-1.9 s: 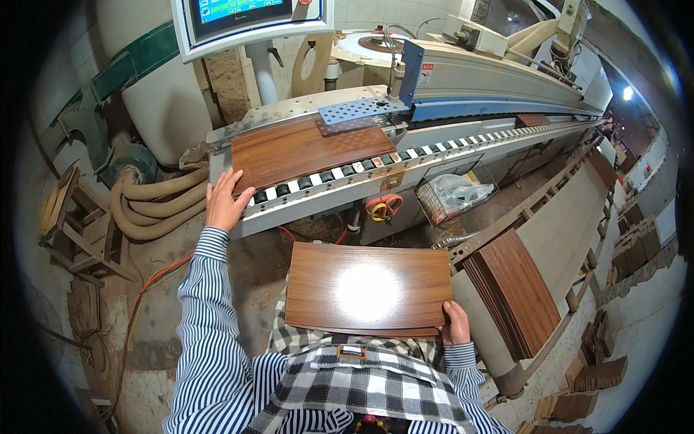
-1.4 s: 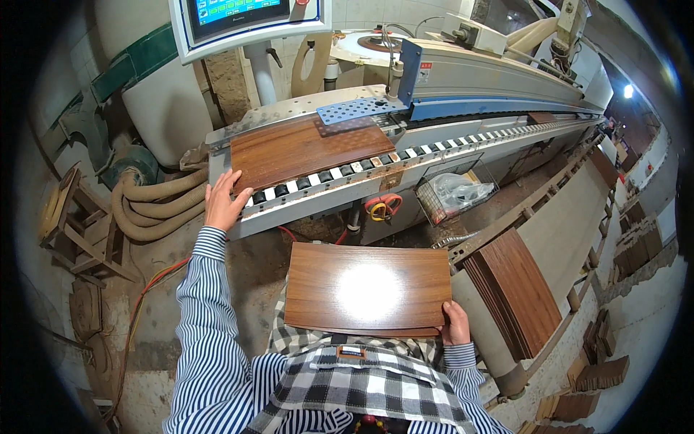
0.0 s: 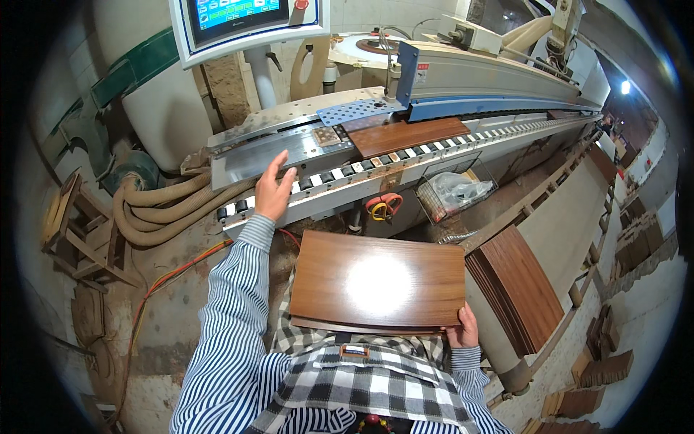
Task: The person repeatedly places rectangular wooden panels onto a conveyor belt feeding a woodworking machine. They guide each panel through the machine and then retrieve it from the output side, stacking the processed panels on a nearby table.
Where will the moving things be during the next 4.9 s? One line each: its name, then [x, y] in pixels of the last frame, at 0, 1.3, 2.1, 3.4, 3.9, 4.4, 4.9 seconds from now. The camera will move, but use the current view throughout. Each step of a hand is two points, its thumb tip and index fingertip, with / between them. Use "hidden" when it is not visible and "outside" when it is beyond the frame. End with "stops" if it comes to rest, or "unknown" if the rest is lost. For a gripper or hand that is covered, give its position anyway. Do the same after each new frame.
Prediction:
brown wooden panel: [378, 280] [298, 150] [300, 151] [317, 148] [356, 142] [435, 129] [435, 129]
brown wooden panel: hidden [373, 292] [373, 290] [372, 291] [372, 291] [377, 278] [337, 202]
left hand: [294, 172]/[286, 153] [272, 186]/[250, 170] [259, 191]/[240, 172] [256, 192]/[241, 170] [308, 174]/[290, 152] [290, 177]/[286, 157] [275, 237]/[265, 203]
right hand: [464, 308]/[455, 295] [445, 313]/[453, 306] [454, 301]/[448, 301] [450, 303]/[443, 301] [451, 305]/[445, 299] [463, 307]/[455, 294] [429, 235]/[417, 226]

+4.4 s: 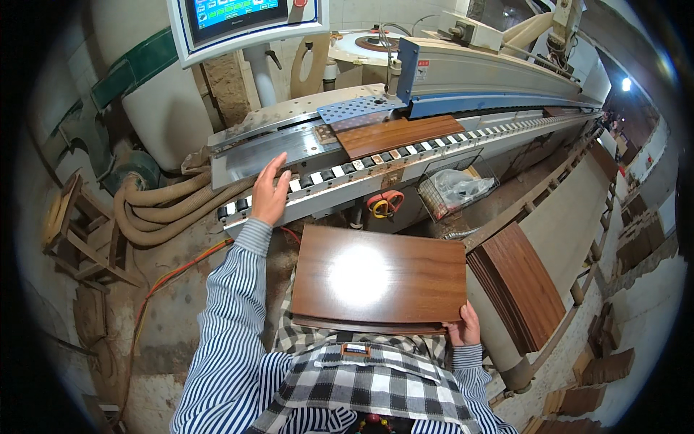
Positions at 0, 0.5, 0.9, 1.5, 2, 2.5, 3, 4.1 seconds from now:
brown wooden panel: [378, 276] [338, 200] [307, 159] [306, 152] [307, 150] [307, 152] [308, 151] [361, 140]
left hand: [290, 175]/[285, 156] [276, 236]/[265, 202] [266, 196]/[245, 179] [263, 187]/[241, 169] [264, 187]/[241, 169] [256, 189]/[238, 173] [252, 191]/[236, 175] [313, 169]/[301, 146]
right hand: [465, 305]/[456, 292] [431, 233]/[418, 223] [450, 266]/[448, 256] [448, 298]/[452, 301] [453, 297]/[448, 295] [449, 300]/[443, 295] stops

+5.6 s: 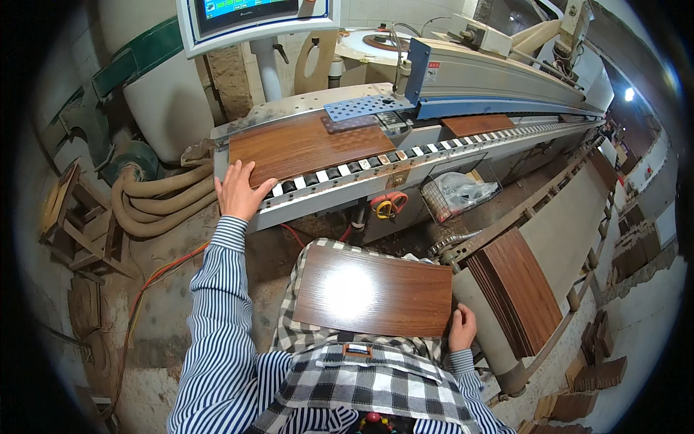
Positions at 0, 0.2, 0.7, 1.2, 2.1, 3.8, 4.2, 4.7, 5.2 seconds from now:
brown wooden panel: [310, 149] [313, 149] [314, 148] [313, 148] [314, 148] [554, 125] stops
brown wooden panel: [373, 291] [372, 291] [371, 287] [371, 287] [370, 287] [390, 244] [345, 198] [314, 153] [316, 147]
left hand: [273, 182]/[250, 165] [273, 182]/[250, 163] [266, 184]/[242, 166] [260, 185]/[241, 167] [253, 187]/[239, 166] [298, 211]/[291, 179] [283, 238]/[271, 202] [269, 189]/[248, 171] [273, 180]/[252, 164]
right hand: [457, 310]/[459, 306] [447, 313]/[447, 317] [448, 303]/[440, 303] [447, 302]/[440, 303] [446, 304]/[439, 306] [471, 298]/[465, 281] [437, 229]/[426, 214] [475, 275]/[469, 268] [547, 347]/[542, 353]

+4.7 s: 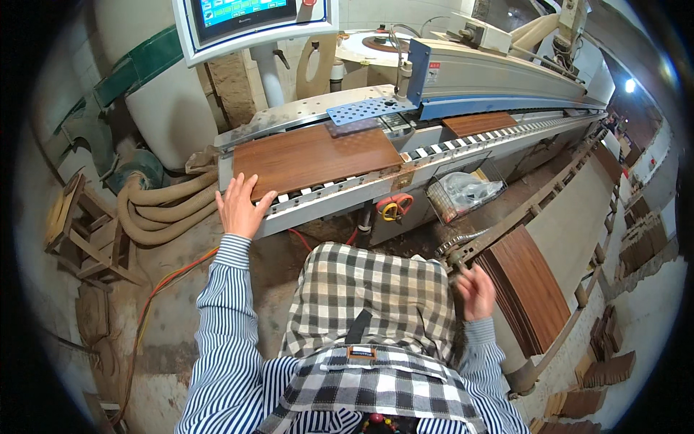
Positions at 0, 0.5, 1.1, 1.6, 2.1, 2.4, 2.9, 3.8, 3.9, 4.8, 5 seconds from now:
brown wooden panel: [316, 158] [316, 152] [323, 152] [334, 154] [329, 151] [326, 152] [344, 147] [532, 122] stops
left hand: [272, 196]/[250, 179] [276, 188]/[254, 172] [274, 187]/[253, 171] [268, 184]/[249, 168] [251, 191]/[240, 175] [254, 194]/[239, 176] [274, 186]/[258, 169] [493, 224]/[480, 231] [495, 225]/[482, 233] [480, 257]/[474, 268] [480, 272]/[466, 284]
right hand: [481, 273]/[475, 266] [556, 342]/[552, 348] [541, 346]/[539, 348] [542, 340]/[534, 344] [543, 339]/[536, 343] [544, 340]/[537, 343] [542, 342]/[536, 344] [551, 337]/[545, 334] [551, 337]/[545, 334] [553, 326]/[546, 326] [554, 331]/[543, 329]

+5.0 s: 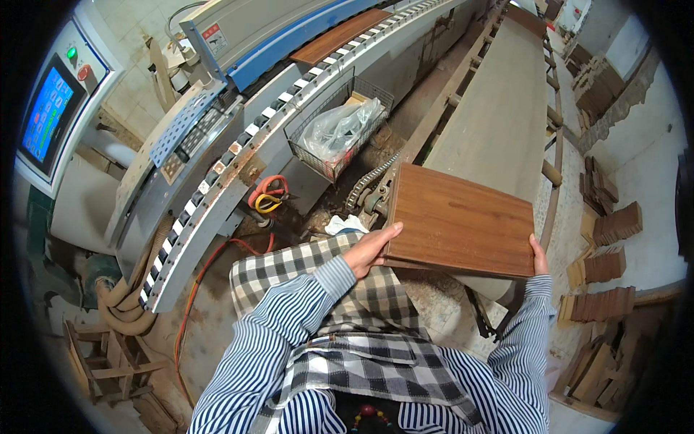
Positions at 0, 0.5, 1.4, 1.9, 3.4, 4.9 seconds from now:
stack of brown wooden panels: [461, 221] [335, 280] [277, 309] [282, 367] stops
brown wooden panel: hidden hidden hidden [250, 302] [76, 366] [97, 152]
left hand: [397, 222]/[396, 231] [241, 307]/[256, 299] [235, 335]/[211, 322] [224, 337]/[200, 322] [154, 262]/[135, 257] [175, 220]/[163, 209]
right hand: [533, 235]/[520, 233] [429, 254]/[419, 247] [398, 279]/[395, 266] [378, 268]/[369, 237] [390, 264]/[386, 260] [385, 272]/[377, 265]

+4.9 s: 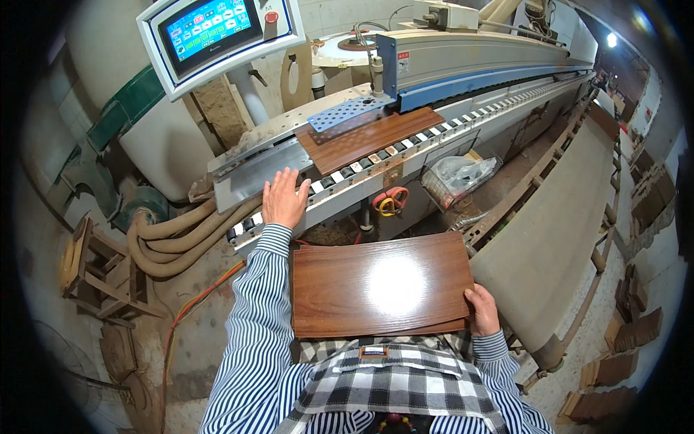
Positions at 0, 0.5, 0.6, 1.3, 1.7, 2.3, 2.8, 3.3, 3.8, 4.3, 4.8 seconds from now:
stack of brown wooden panels: [385, 329] [385, 329] [385, 329] [385, 329] [385, 329] [379, 287] stops
brown wooden panel: [383, 285] [384, 283] [383, 283] [345, 214] [303, 184] [298, 162] [299, 163] [298, 164] [298, 164] [299, 164] [310, 157]
left hand: [307, 182]/[293, 169] [285, 191]/[275, 180] [269, 200]/[262, 190] [286, 266]/[270, 233] [257, 231]/[238, 213] [264, 203]/[237, 190] [265, 204]/[234, 189] [260, 207]/[234, 192] [255, 210]/[235, 194] [253, 213]/[234, 195] [271, 204]/[248, 184]
right hand: [468, 291]/[461, 285] [468, 291]/[461, 285] [468, 291]/[461, 284] [437, 229]/[427, 216] [425, 222]/[417, 209] [461, 291]/[475, 280] [467, 288]/[461, 280] stops

